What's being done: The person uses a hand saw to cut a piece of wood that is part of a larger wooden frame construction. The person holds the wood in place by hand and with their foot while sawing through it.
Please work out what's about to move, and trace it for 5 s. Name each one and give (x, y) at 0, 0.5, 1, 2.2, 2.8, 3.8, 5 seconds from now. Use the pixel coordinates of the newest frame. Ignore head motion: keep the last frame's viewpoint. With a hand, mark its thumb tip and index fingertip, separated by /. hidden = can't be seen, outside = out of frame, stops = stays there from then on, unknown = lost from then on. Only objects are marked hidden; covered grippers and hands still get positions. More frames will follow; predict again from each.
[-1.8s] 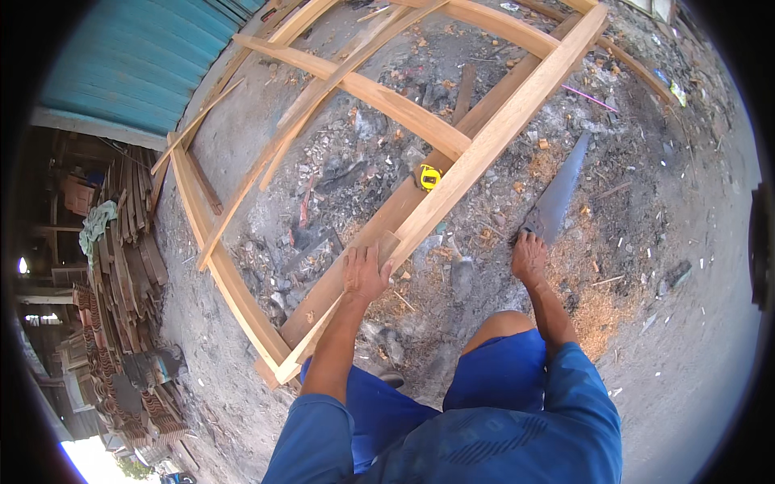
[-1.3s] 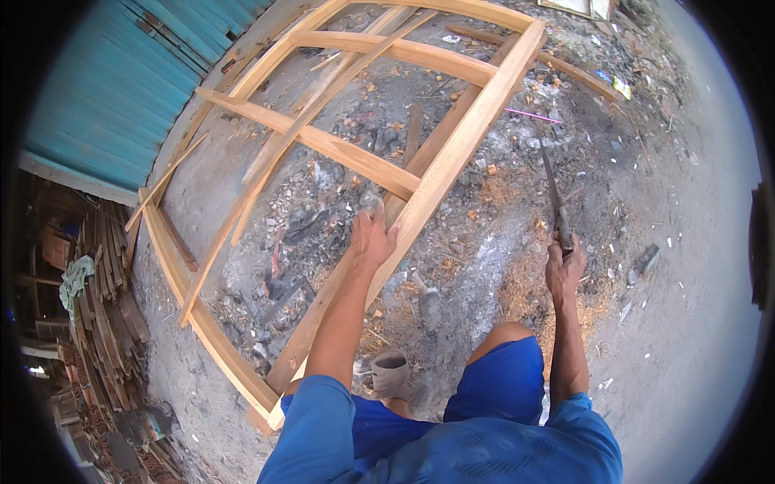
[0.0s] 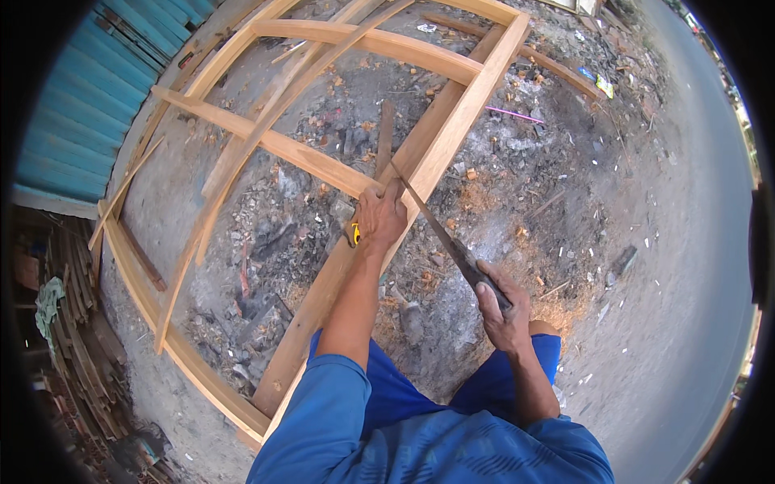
hand saw: (453, 244) (429, 206) (434, 230) (405, 170) (405, 181) (408, 180) (432, 245)
right hand: (479, 285)/(480, 264) (454, 242)/(457, 224) (460, 268)/(461, 246) (434, 220)/(441, 204) (431, 221)/(435, 207) (438, 217)/(440, 201) (460, 286)/(458, 262)

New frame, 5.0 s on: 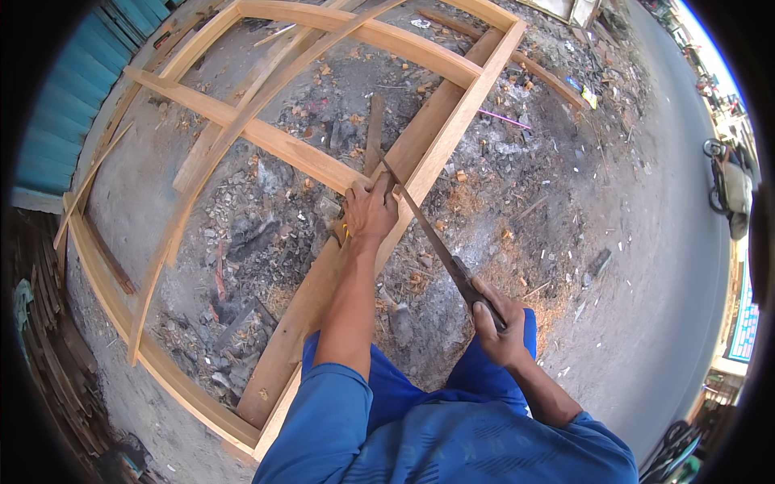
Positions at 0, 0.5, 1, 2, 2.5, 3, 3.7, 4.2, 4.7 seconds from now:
hand saw: (443, 252) (446, 251) (407, 182) (428, 217) (433, 224) (435, 220) (402, 154) (401, 158) (416, 191)
left hand: (385, 196)/(387, 174) (388, 198)/(389, 178) (388, 188)/(387, 169) (383, 189)/(368, 170) (379, 190)/(367, 171) (380, 188)/(369, 168) (400, 185)/(389, 165) (395, 186)/(384, 165) (387, 189)/(375, 168)
right hand: (472, 294)/(468, 270) (476, 298)/(474, 273) (441, 224)/(440, 203) (461, 249)/(456, 228) (470, 261)/(463, 238) (471, 256)/(464, 233) (433, 188)/(433, 172) (431, 185)/(429, 171) (442, 212)/(439, 194)

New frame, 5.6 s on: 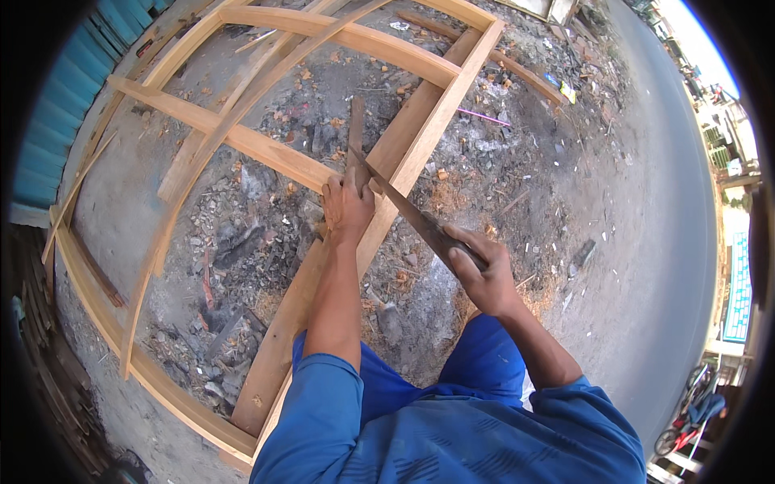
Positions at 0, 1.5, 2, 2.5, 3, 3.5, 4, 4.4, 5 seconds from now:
hand saw: (418, 220) (509, 167) (433, 300) stops
short wooden strip: (358, 173) (360, 176) (362, 178) (359, 177) (338, 233) (336, 236) (340, 238) (311, 281) (282, 389)
left hand: (364, 189)/(353, 169) (362, 184)/(348, 165) (361, 185)/(350, 169) (356, 183)/(346, 170) (359, 204)/(355, 192) (362, 207)/(360, 195) (356, 237)/(322, 215) (324, 283)/(314, 262) (273, 395)/(266, 383)
right hand: (453, 251)/(448, 226) (474, 223)/(479, 196) (407, 210)/(399, 190) (422, 179)/(414, 163) (422, 145)/(445, 130) (425, 148)/(448, 131) (428, 146)/(451, 127) (437, 133)/(452, 121) (353, 216)/(337, 199)

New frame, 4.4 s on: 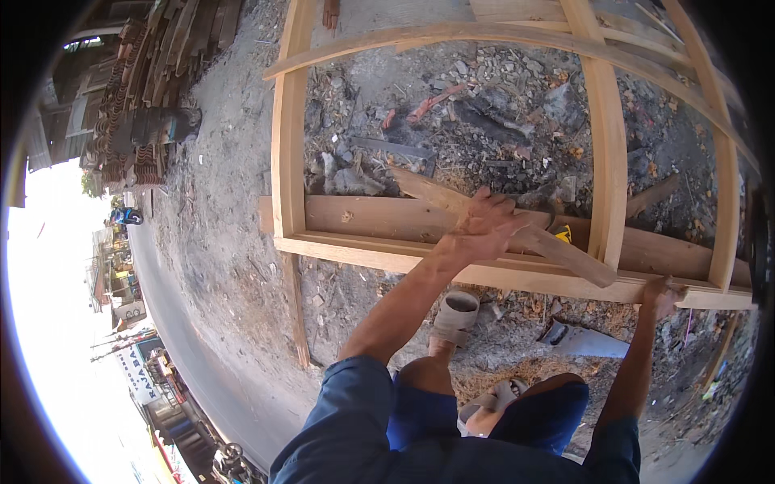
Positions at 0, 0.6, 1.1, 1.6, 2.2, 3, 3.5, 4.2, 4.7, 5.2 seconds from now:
short wooden strip: (503, 226) (384, 223) (383, 215) (325, 189) (330, 175) (318, 181) (320, 179) (323, 182) stops
left hand: (506, 240)/(523, 221) (359, 228)/(366, 216) (379, 225)/(354, 214) (327, 214)/(293, 202) (329, 199)/(304, 182) (355, 255)/(340, 238) (359, 249)/(342, 228) (357, 246)/(325, 240) (355, 248)/(334, 248) (353, 250)/(324, 240)
right hand: (671, 275)/(683, 284) (581, 238)/(592, 214) (537, 241)/(543, 234) stops

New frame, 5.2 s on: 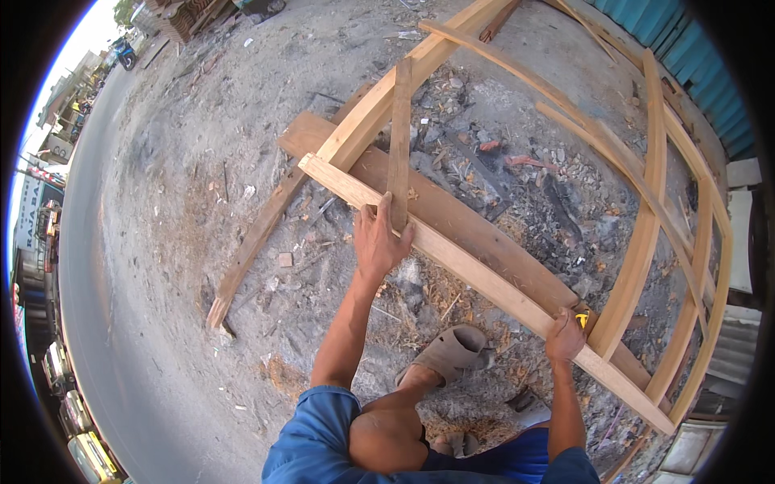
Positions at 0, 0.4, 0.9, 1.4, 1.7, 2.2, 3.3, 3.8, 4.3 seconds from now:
short wooden strip: (400, 145) (407, 138) (391, 123) stops
short dark wooden slat: hidden (633, 324) (633, 324) (633, 324) (633, 324) (633, 324) (625, 316) (638, 288) (684, 367)
left hand: (409, 227)/(385, 195) (438, 233)/(424, 193) (484, 270)/(488, 246) (478, 272)/(472, 266) (469, 267)/(464, 258) (472, 244)/(479, 221) (619, 324)/(623, 308) (648, 295)/(643, 283) (686, 362)/(684, 355)
right hand: (563, 312)/(561, 309) (561, 315)/(562, 314) (547, 309)/(549, 308) (537, 309)/(543, 309) (563, 308)/(572, 300) (649, 379)/(663, 381) (655, 407)/(663, 407) (655, 407)/(660, 405) (660, 411)/(657, 407)

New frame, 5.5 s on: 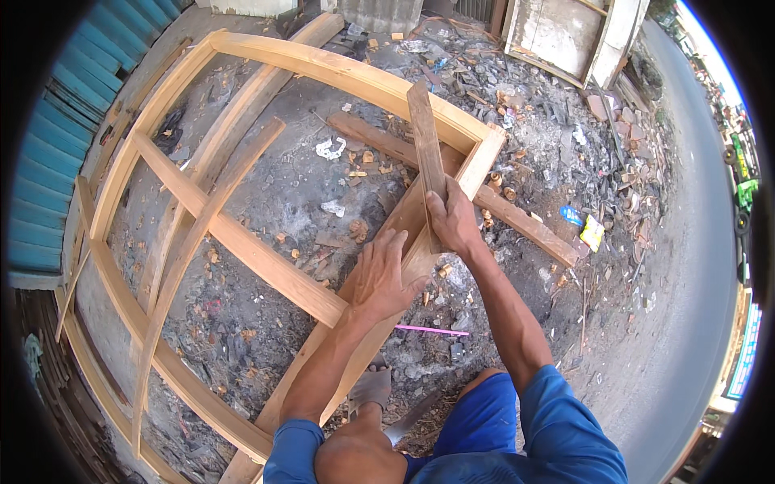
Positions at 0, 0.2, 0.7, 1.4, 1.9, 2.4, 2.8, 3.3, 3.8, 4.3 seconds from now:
short dark wooden slat: (430, 167) (413, 162) (431, 157) (420, 231) (415, 154) (417, 153) (430, 142) (417, 139) (417, 140) (431, 144)
left hand: (424, 278)/(400, 231) (431, 281)/(403, 239) (425, 278)/(408, 247) (377, 249)/(367, 198) (426, 233)/(397, 198) (432, 240)/(413, 204) (449, 213)/(431, 194) (456, 216)/(436, 203) (449, 216)/(430, 194) (452, 218)/(435, 195)
right hand: (431, 198)/(443, 182) (414, 183)/(430, 168) (438, 181)/(450, 172) (460, 230)/(451, 216) (405, 200)/(411, 184) (421, 169)/(430, 163) (432, 169)/(444, 159) (432, 174)/(442, 160) (439, 171)/(440, 165) (448, 176)/(450, 165)

